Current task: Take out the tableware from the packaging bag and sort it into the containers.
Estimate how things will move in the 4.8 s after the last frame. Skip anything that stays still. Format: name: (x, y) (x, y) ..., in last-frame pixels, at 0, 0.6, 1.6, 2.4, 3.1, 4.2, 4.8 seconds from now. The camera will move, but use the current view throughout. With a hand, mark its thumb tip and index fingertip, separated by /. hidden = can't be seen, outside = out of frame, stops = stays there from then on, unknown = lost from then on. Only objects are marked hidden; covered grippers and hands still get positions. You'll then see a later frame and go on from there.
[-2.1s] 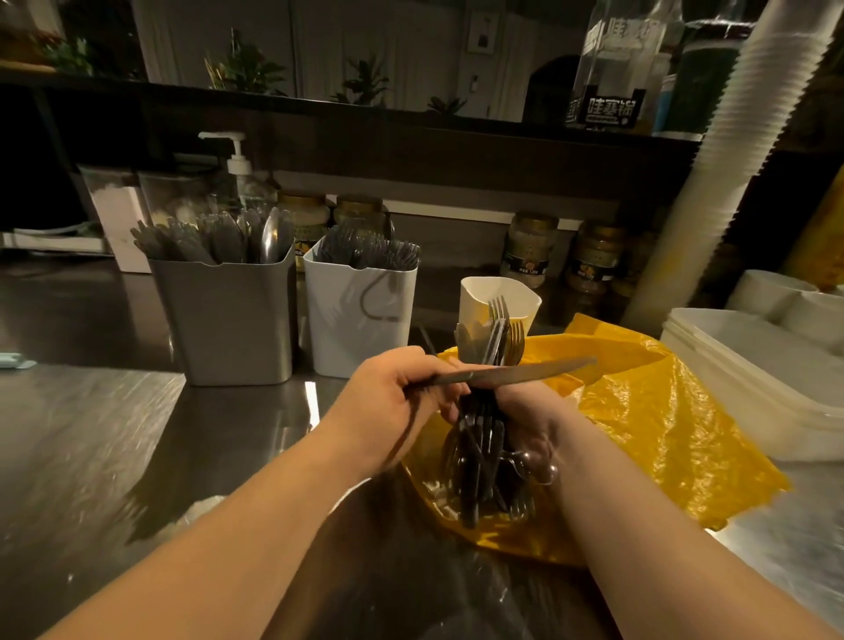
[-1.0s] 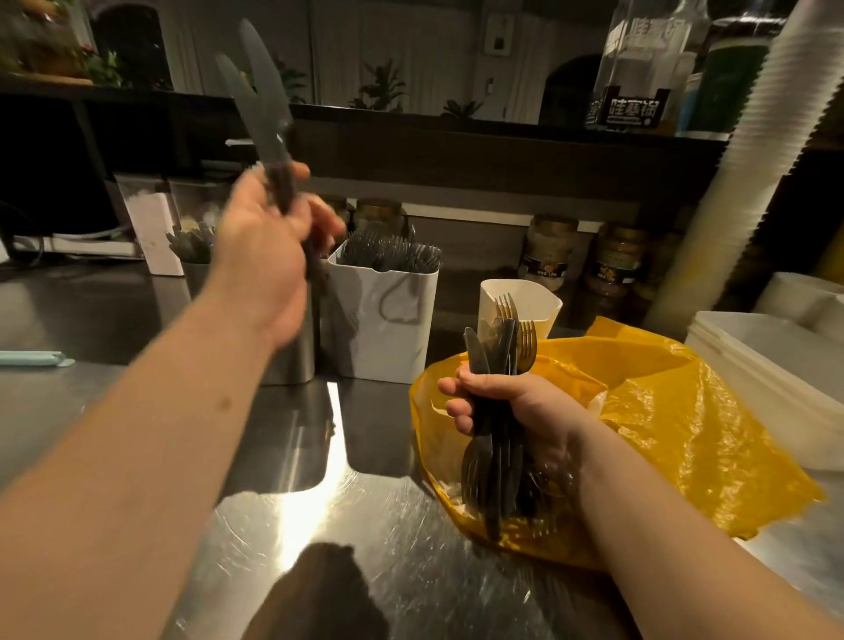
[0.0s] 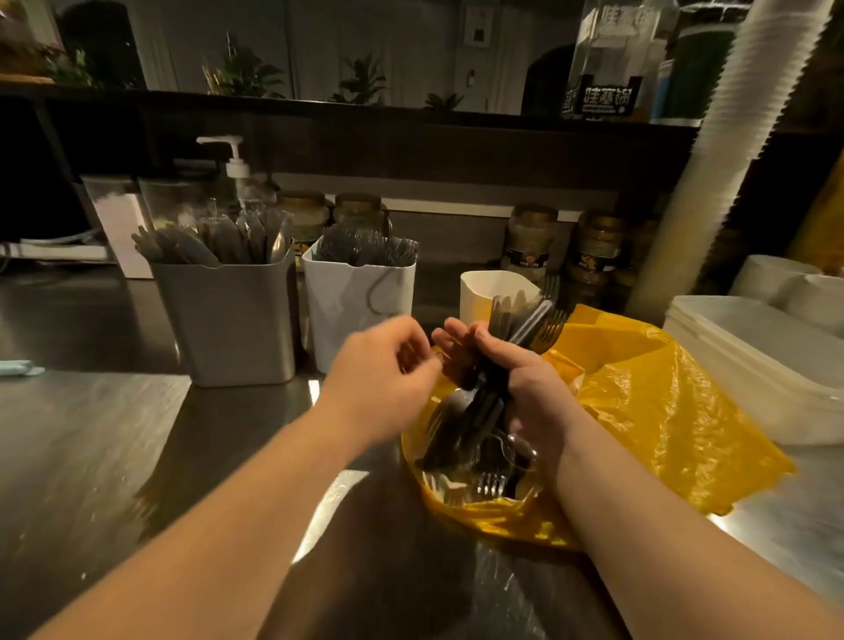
dark plastic knife and fork: hidden hidden (427, 348) (275, 175) (230, 140) (226, 178) (258, 212)
left hand: (440, 359)/(433, 363) (456, 370)/(467, 365) (419, 356)/(423, 348) (322, 199)/(304, 193) (208, 142)/(233, 141) (247, 222)/(192, 87) (277, 223)/(263, 173)
right hand: (476, 333)/(445, 332) (459, 348)/(431, 340) (458, 357)/(440, 364) (451, 354)/(428, 367) stops

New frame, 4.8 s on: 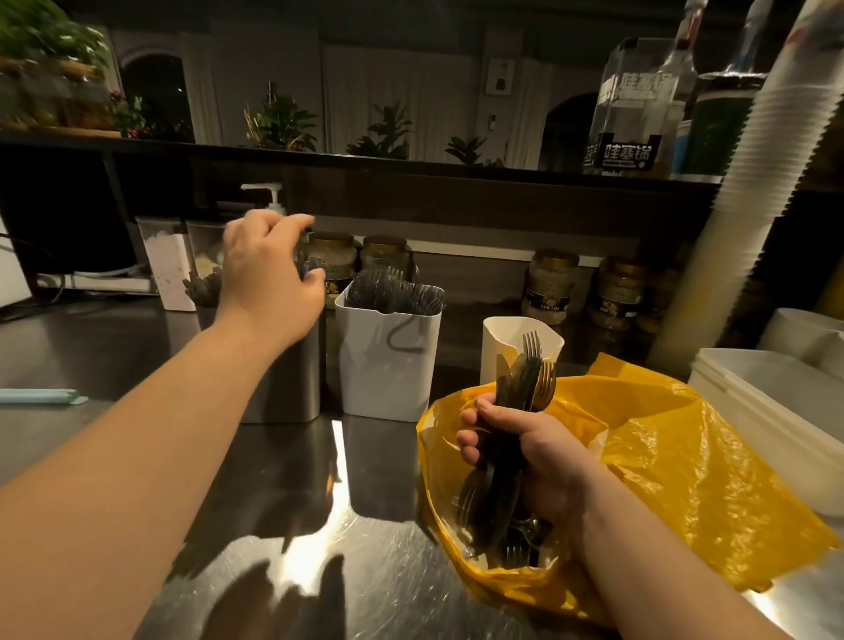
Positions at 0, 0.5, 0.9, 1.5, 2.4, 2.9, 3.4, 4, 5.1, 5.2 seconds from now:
bunch of dark plastic cutlery: (509, 443) (524, 435) (511, 441) (466, 424) (467, 433) (458, 420) (437, 416) (441, 417) (466, 441) (465, 439)
small bunch of dark plastic forks: hidden hidden hidden hidden hidden (504, 397) (534, 406) (530, 423) (526, 373) (534, 371)
dark plastic knife: hidden hidden hidden hidden hidden hidden (524, 425) (481, 439) (484, 487) (487, 486)
left hand: (315, 271)/(305, 226) (495, 426)/(483, 429) (507, 452)/(519, 434) (484, 436)/(496, 412) (501, 444)/(498, 433) (473, 422)/(481, 417) (450, 407)/(466, 417) (462, 398)/(474, 410) (490, 445)/(501, 433) (491, 450)/(501, 433)
right hand: (475, 402)/(457, 418) (512, 376)/(475, 376) (491, 379)/(454, 401) (462, 402)/(449, 401) (477, 388)/(471, 389) (487, 377)/(481, 385) (528, 355)/(514, 361) (483, 374)/(484, 406) (533, 349)/(518, 354) (546, 347)/(522, 352)

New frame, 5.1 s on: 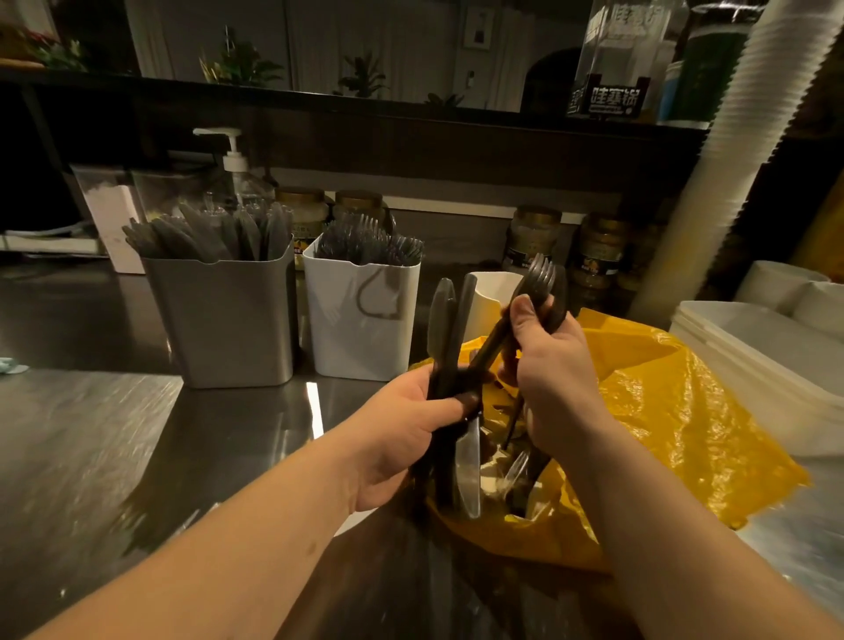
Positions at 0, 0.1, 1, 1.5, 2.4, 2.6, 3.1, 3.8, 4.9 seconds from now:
bunch of dark plastic cutlery: (448, 396) (448, 394) (330, 347) (336, 351) (398, 362) (395, 369) (408, 395) (371, 360) (344, 348)
small bunch of dark plastic forks: (512, 323) (520, 321) (378, 160) (377, 226) hidden hidden hidden hidden hidden
dark plastic knife: (468, 442) (472, 441) (378, 371) (381, 377) (426, 380) (419, 357) (442, 381) (492, 314) (542, 312)
dark plastic fork: hidden hidden hidden hidden hidden hidden hidden (425, 330) (447, 336)
clear plastic spoon: hidden hidden hidden hidden hidden hidden (429, 512) (306, 584) (306, 584)
left hand: (474, 399)/(486, 387) (475, 404)/(486, 387) (351, 344)/(361, 333) (354, 342)/(365, 334) (431, 343)/(441, 342) (422, 325)/(435, 347) (425, 340)/(445, 358) (369, 307)/(398, 318) (387, 334)/(383, 343)
right hand: (519, 298)/(503, 304) (533, 296)/(507, 302) (358, 109)/(356, 149) (314, 240)/(389, 214) (455, 334)/(435, 296) (449, 339)/(436, 333) (446, 348)/(434, 329) (445, 355)/(432, 349) (492, 307)/(486, 322)

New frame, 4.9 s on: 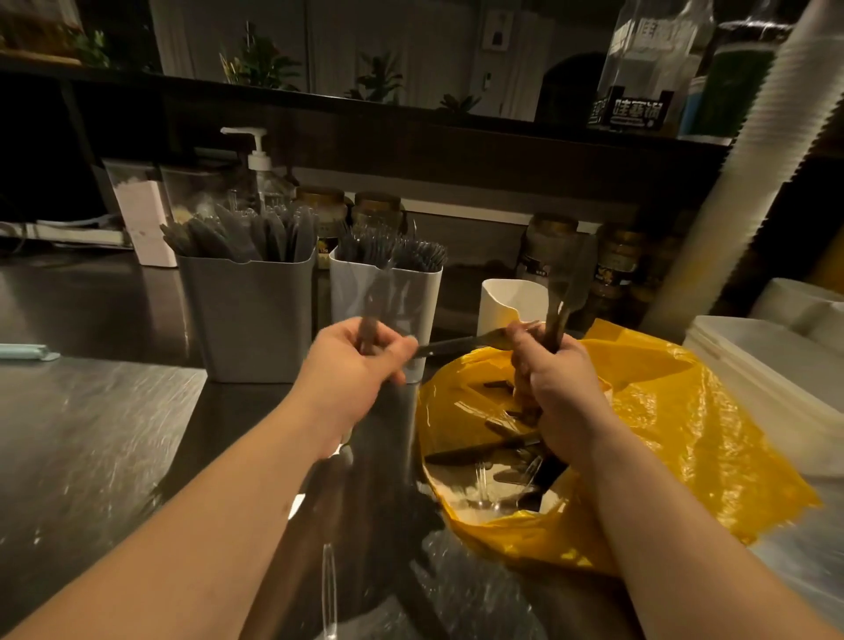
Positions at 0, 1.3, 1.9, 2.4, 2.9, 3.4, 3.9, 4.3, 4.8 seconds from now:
bunch of dark plastic cutlery: (367, 350) (389, 359) (337, 321) (353, 318) (344, 321) (362, 303) (338, 83) (293, 229) (253, 231)
dark plastic knife: (561, 323) (530, 329) (504, 137) (448, 208) (373, 339) hidden hidden hidden hidden
dark plastic fork: (468, 343) (467, 325) (446, 180) (407, 234) (412, 213) stops
left hand: (408, 338)/(405, 347) (428, 347)/(433, 355) (337, 302)/(370, 324) (356, 303)/(368, 292) (348, 285)/(376, 289) (365, 305)/(384, 282) (246, 258)/(239, 271) (245, 274)/(247, 274) (263, 280)/(267, 282)
right hand: (512, 316)/(504, 330) (469, 322)/(479, 320) (446, 159)/(448, 157) (396, 216)/(420, 221) (358, 319)/(362, 324) (333, 271)/(345, 288) (371, 41)/(357, 47) (307, 234)/(304, 222) (301, 279)/(303, 264)

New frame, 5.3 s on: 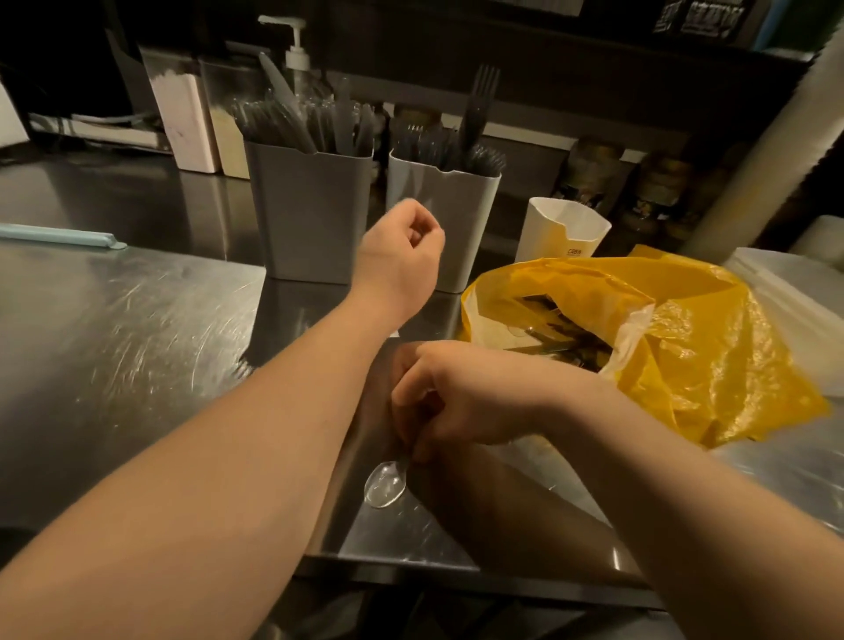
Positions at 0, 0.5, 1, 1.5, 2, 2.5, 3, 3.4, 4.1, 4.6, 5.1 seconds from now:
yellow plastic bag: (640, 340) (640, 340) (640, 340) (638, 355) (644, 322) (643, 341) (654, 338) (655, 335) (651, 336) (639, 337) (639, 337)
clear plastic spoon: (393, 465) (609, 168) (579, 214) hidden hidden hidden hidden hidden hidden hidden hidden
clear plastic spoon: hidden hidden hidden hidden hidden hidden hidden hidden hidden (561, 259) (641, 201)
clear plastic spoon: hidden hidden hidden hidden hidden hidden hidden hidden hidden (499, 291) (507, 251)
left hand: (435, 228)/(438, 239) (515, 268)/(518, 270) (527, 313)/(543, 302) (586, 378)/(561, 303) (585, 408)/(558, 295) (558, 369)/(545, 309) (535, 358)/(542, 318) (524, 363)/(540, 297) (513, 334)/(528, 282) (518, 299)/(528, 265) (498, 255)/(512, 243)
right hand: (407, 449)/(400, 443) (606, 162)/(604, 163) (562, 198)/(575, 200) (676, 282)/(681, 287) (766, 210)/(737, 220) (580, 300)/(566, 295) (583, 361)/(550, 314) (557, 324)/(523, 289) (540, 315)/(516, 300) (564, 268)/(557, 275) (636, 215)/(617, 214)

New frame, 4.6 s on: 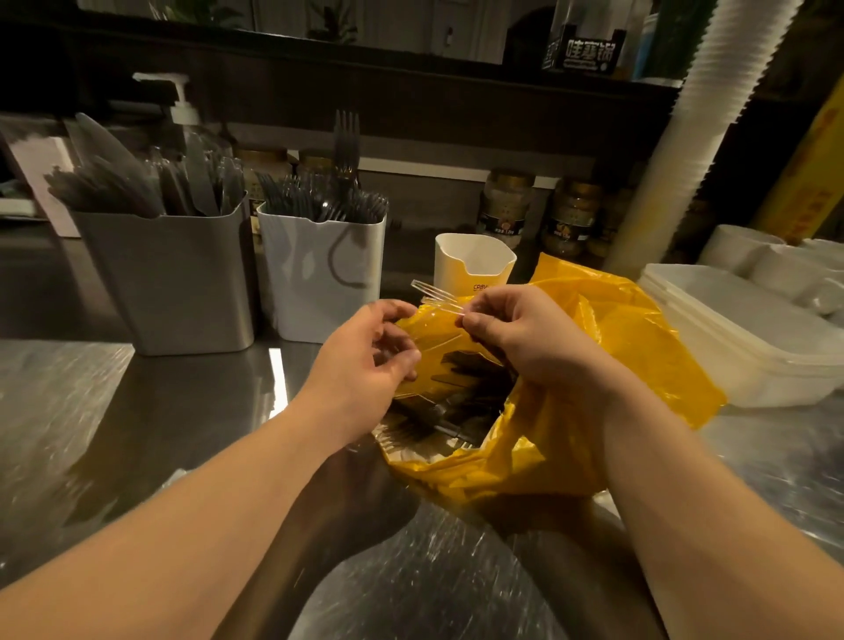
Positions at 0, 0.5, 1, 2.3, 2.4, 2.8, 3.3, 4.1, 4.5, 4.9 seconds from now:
clear plastic spoon: (455, 303) (520, 238) (500, 278) (470, 250) hidden hidden hidden hidden hidden hidden
clear plastic spoon: (393, 346) (392, 303) (381, 311) (387, 304) (391, 303) (386, 327) (495, 207) hidden hidden hidden
dark plastic fork: hidden (491, 378) (476, 377) (476, 377) (476, 377) (476, 377) (476, 377) (476, 377) (463, 395) (446, 395)
left hand: (415, 352)/(420, 314) (384, 307)/(396, 294) (389, 315)/(396, 299) (386, 316)/(391, 299) (386, 317)/(392, 296) (383, 323)/(378, 293) (391, 316)/(389, 305) (354, 422)/(391, 378) (372, 436)/(408, 378) (394, 409)/(424, 359)
right hand: (459, 313)/(453, 320) (518, 252)/(499, 253) (503, 280)/(501, 269) (486, 260)/(467, 239) (496, 238)/(457, 218) (390, 321)/(370, 311) (484, 216)/(483, 210) (483, 365)/(435, 361) (468, 394)/(427, 355) (439, 387)/(407, 350)

